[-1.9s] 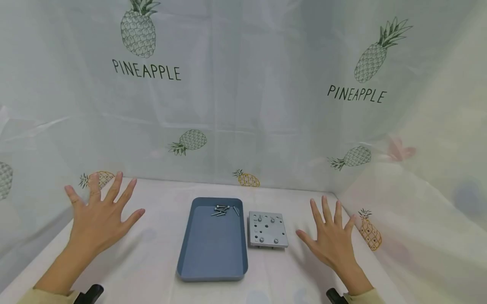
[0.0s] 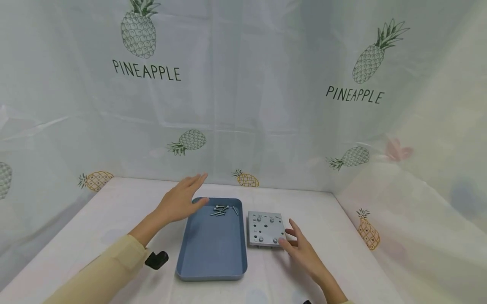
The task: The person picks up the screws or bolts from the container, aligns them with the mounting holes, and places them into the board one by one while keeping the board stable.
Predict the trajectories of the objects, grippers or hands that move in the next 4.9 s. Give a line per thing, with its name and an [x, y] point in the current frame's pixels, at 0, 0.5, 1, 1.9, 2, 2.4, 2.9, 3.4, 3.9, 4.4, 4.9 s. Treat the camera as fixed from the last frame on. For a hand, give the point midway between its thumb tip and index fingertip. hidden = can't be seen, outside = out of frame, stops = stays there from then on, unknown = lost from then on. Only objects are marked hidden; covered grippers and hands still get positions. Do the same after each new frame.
silver screw: [235, 210] [235, 210] [235, 210] [235, 210] [236, 210] [234, 215] [233, 214] [234, 211] [238, 210] [244, 208] [257, 206]
left hand: [206, 188] [220, 189] [226, 201] [233, 211] [233, 211] [231, 215] [231, 213] [233, 211] [238, 211] [247, 206] [260, 204]

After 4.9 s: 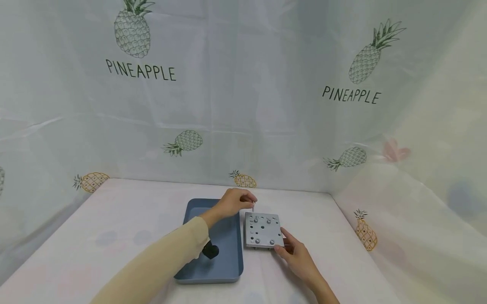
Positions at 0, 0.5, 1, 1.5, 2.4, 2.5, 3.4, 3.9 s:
silver screw: [253, 207] [263, 209] [270, 212] [275, 214] [273, 217] stops
left hand: [256, 206] [266, 207] [274, 211] [278, 214] [275, 217] [273, 214] [231, 204] [219, 220]

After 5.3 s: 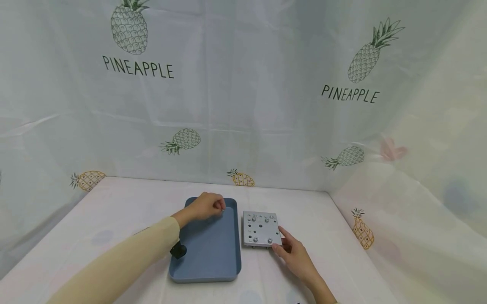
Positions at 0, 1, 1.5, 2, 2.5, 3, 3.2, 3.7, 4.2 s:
silver screw: [223, 212] [235, 206] [247, 207] [255, 209] [260, 210] [260, 212] stops
left hand: [222, 213] [236, 205] [248, 206] [258, 207] [262, 210] [263, 213] stops

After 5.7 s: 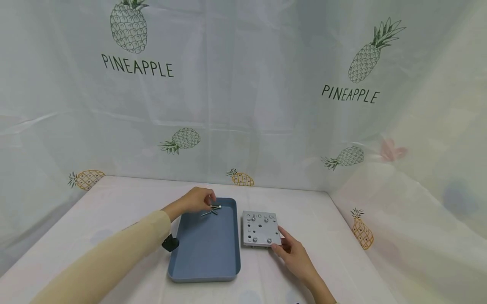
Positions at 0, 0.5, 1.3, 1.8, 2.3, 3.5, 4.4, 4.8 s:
silver screw: [206, 214] [208, 213] [208, 217] [213, 212] [219, 207] [237, 208] [247, 210] [249, 211]
left hand: [212, 208] [209, 215] [206, 219] [211, 212] [217, 205] [237, 207] [248, 209] [251, 212]

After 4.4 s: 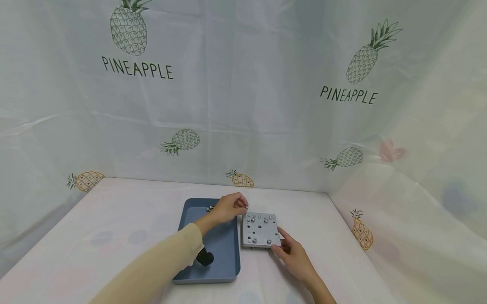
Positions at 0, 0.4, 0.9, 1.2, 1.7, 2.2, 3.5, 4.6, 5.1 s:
left hand: [247, 210] [250, 212] [250, 214] [250, 215] [250, 217] [244, 209] [207, 216] [205, 217] [210, 215]

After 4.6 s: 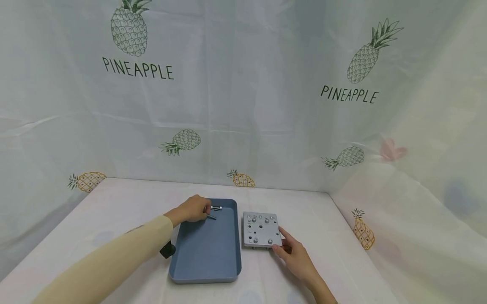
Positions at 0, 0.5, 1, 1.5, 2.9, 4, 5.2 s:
silver screw: [212, 217] [214, 216] [219, 216] [227, 214] [250, 219] [251, 223] [249, 225]
left hand: [206, 217] [211, 215] [218, 215] [228, 214] [253, 219] [254, 225] [226, 204]

